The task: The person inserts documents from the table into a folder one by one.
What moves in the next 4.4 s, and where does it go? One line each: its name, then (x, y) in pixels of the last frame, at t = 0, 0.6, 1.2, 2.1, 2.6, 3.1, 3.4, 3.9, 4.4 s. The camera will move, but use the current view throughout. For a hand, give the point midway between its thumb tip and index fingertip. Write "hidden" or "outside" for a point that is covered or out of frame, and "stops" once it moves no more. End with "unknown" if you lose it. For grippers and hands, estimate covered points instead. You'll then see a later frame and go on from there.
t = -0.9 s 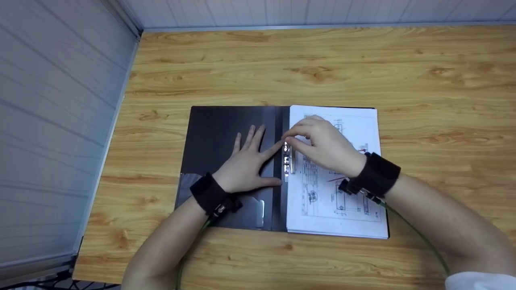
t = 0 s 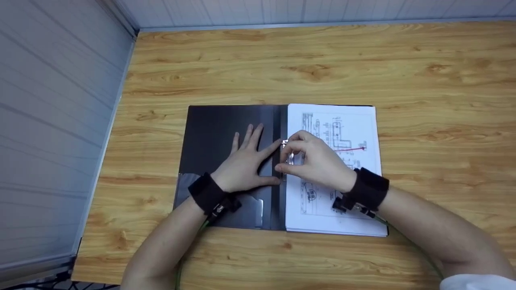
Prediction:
black folder with metal clip: (231, 166) (231, 166) (231, 166) (231, 166) (231, 166) (232, 167) (231, 166) (224, 162) (263, 154)
right hand: (278, 164) (279, 164) (283, 160) (372, 175) unknown

